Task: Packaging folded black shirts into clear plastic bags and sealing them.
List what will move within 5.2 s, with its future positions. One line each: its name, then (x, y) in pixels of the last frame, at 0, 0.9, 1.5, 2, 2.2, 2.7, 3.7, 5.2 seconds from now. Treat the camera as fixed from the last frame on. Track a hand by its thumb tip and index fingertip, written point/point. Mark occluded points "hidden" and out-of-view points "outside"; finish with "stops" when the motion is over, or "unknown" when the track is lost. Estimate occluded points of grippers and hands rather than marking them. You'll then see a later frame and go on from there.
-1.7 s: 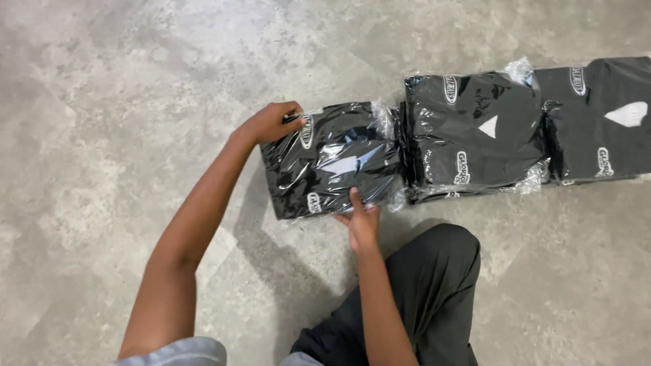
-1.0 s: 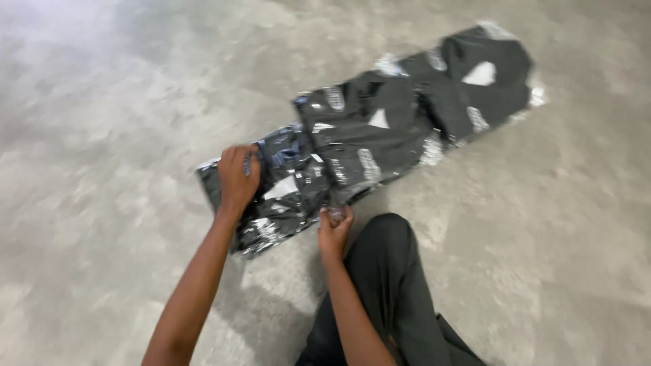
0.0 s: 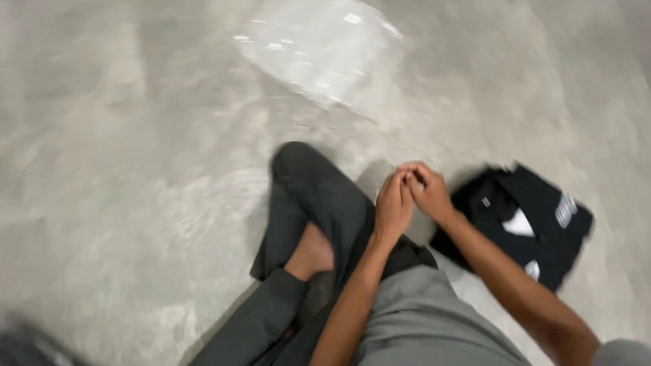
folded black collared shirt: (519, 224) (520, 205) (491, 190) (423, 154) (328, 158) (188, 227) (180, 226) (180, 226)
clear plastic bag: (320, 51) (320, 51) (320, 51) (320, 51) (320, 51) (320, 51) (320, 51) (193, 203)
left hand: (407, 181)/(409, 173) (460, 199)/(439, 184) (440, 194)/(426, 179) (379, 164)/(349, 156) (294, 170)/(268, 169) (174, 252)/(156, 256) (268, 162)/(269, 154) (176, 265)/(165, 256)
right hand: (408, 174)/(401, 168) (566, 213)/(556, 219) (580, 207)/(537, 199) (476, 139)/(465, 123) (378, 135)/(365, 114) (236, 197)/(235, 184) (289, 135)/(282, 122) (227, 152)/(222, 134)

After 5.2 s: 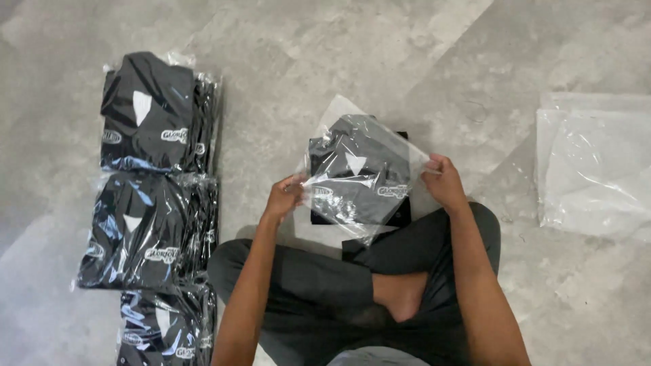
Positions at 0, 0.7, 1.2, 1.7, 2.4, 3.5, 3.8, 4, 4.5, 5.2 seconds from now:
folded black collared shirt: (359, 175) (359, 175) (359, 175) (359, 175) (359, 175) (359, 175) (359, 175) (359, 175) (359, 175) (341, 174)
clear plastic bag: (358, 170) (308, 163) (309, 165) (308, 165) (314, 161) (315, 179) (317, 181) (320, 180) (323, 178) (287, 187)
left hand: (302, 189)/(303, 175) (361, 186)/(355, 165) (356, 188)/(352, 167) (357, 192)/(353, 169) (357, 194)/(357, 171) (325, 173)/(321, 148) (327, 170)/(320, 147) (322, 168)/(315, 146) (328, 182)/(325, 158) (300, 183)/(295, 170)
right hand: (423, 172)/(432, 157) (366, 181)/(372, 167) (368, 185)/(367, 175) (368, 179)/(367, 178) (398, 157)/(397, 153) (370, 158)/(369, 155) (378, 155)/(377, 155) (385, 155)/(383, 156) (366, 167)/(369, 160) (353, 167)/(370, 160)

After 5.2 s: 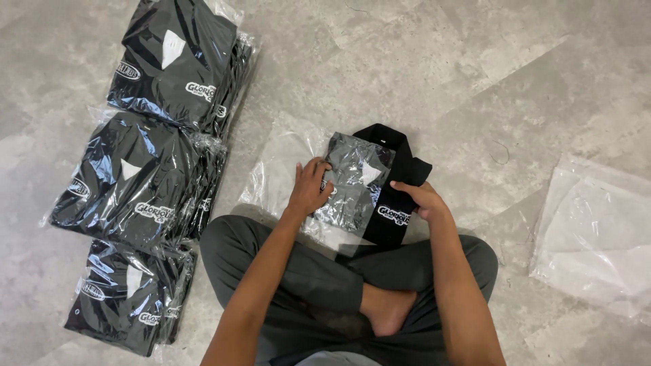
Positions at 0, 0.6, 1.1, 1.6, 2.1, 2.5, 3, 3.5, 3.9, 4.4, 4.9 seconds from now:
folded black collared shirt: (372, 186) (410, 156) (449, 153) (455, 152) (449, 163) (446, 162) (444, 159) (456, 150) (458, 147) (470, 146) (408, 208)
clear plastic bag: (315, 183) (311, 183) (313, 184) (313, 184) (313, 184) (313, 182) (316, 155) (315, 153) (317, 150) (318, 145) (323, 137)
left hand: (331, 184)/(329, 168) (326, 178)/(323, 163) (327, 183)/(325, 166) (329, 185)/(328, 168) (330, 183)/(327, 167) (327, 184)/(324, 166) (327, 171)/(332, 154) (337, 203)/(335, 181) (335, 202)/(335, 180) (335, 197)/(337, 181) (333, 187)/(330, 183)
right hand: (389, 183)/(403, 180) (428, 166)/(442, 154) (508, 177)/(500, 170) (453, 174)/(481, 166) (449, 176)/(447, 142) (422, 179)/(430, 141) (448, 156)/(437, 131) (441, 167)/(470, 122) (452, 170)/(474, 119) (457, 161)/(494, 124) (402, 225)/(416, 199)

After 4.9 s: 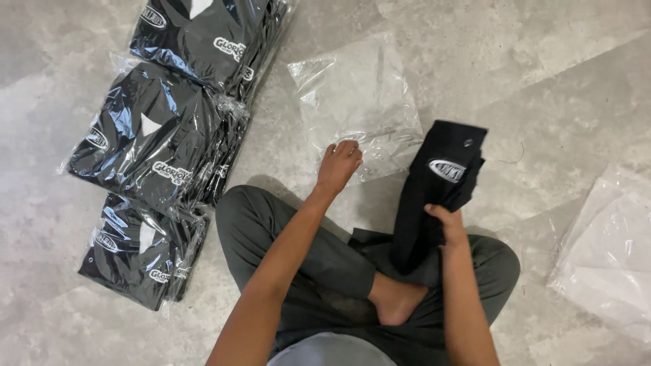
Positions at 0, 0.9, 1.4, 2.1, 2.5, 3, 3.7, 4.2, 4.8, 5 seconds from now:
folded black collared shirt: (435, 193) (386, 209) (381, 198) (401, 160) (401, 161) (401, 147) (391, 115) (398, 122) (403, 100) (401, 101)
clear plastic bag: (356, 107) (369, 94) (371, 101) (403, 118) (403, 122) (402, 122) (395, 113) (399, 121) stops
left hand: (359, 161)/(357, 157) (368, 129)/(368, 127) (376, 137)/(377, 135) (391, 175)/(392, 165) (356, 183)/(349, 175) (362, 187)/(367, 182) (365, 186)/(367, 178) (361, 184)/(360, 184) stops
right hand: (425, 210)/(443, 185) (376, 225)/(392, 195) (380, 208)/(386, 182) (384, 172)/(394, 168) (382, 162)/(405, 162) (390, 158)/(425, 131) (372, 122)/(421, 92) (385, 140)/(408, 114) (357, 127)/(388, 87) (367, 128)/(389, 96)

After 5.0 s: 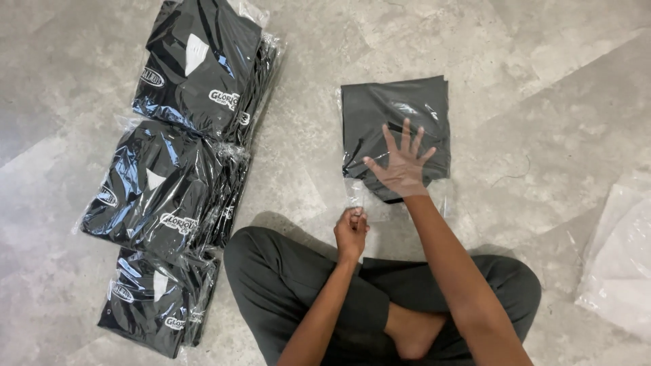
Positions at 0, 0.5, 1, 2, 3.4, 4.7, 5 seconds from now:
folded black collared shirt: (395, 135) (406, 143) (406, 143) (406, 143) (406, 143) (402, 134) (414, 166)
clear plastic bag: (395, 146) (401, 148) (406, 151) (404, 151) (403, 142) (402, 135) (413, 166)
left hand: (363, 217)/(362, 213) (360, 226)/(348, 199) (356, 214)/(359, 216) (351, 211)/(347, 209) (339, 172)/(329, 158) (411, 178)/(406, 158) (419, 174)/(412, 180)
right hand: (365, 160)/(384, 126) (478, 222)/(466, 210) (468, 216)/(467, 215) (465, 205)/(467, 207) (478, 176)/(485, 162) (433, 150)/(436, 141) (461, 187)/(453, 189)

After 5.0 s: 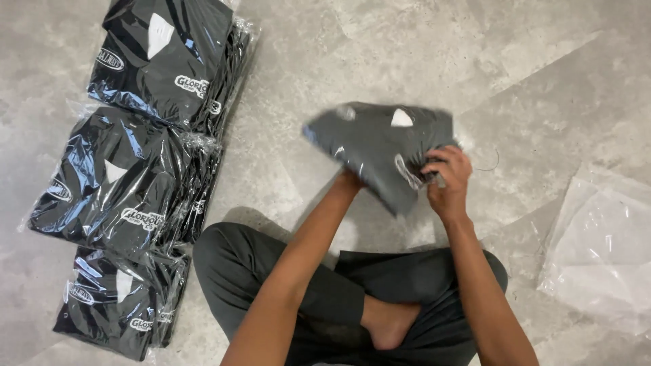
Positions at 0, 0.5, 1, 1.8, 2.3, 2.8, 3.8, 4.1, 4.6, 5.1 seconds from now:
folded black collared shirt: (384, 150) (404, 157) (404, 165) (404, 165) (404, 165) (404, 165) (231, 216) (132, 295) (144, 284) (99, 323)
clear plastic bag: (384, 150) (405, 155) (406, 163) (406, 163) (406, 163) (406, 163) (230, 213) (130, 293) (142, 284) (99, 322)
left hand: (390, 158)/(383, 165) (367, 217)/(365, 217) (397, 161)/(409, 135) (397, 162)/(407, 136) (397, 160)/(407, 134) (398, 159)/(407, 132) (170, 203)/(169, 199) (85, 289)/(87, 288) (100, 282)/(102, 279) (126, 274)/(98, 258)
right hand: (430, 171)/(422, 172) (464, 169)/(464, 152) (398, 168)/(422, 143) (398, 167)/(419, 143) (400, 166)/(420, 142) (402, 166)/(421, 141) (291, 197)/(288, 187) (177, 289)/(195, 280) (194, 265)/(211, 258) (126, 312)/(109, 309)

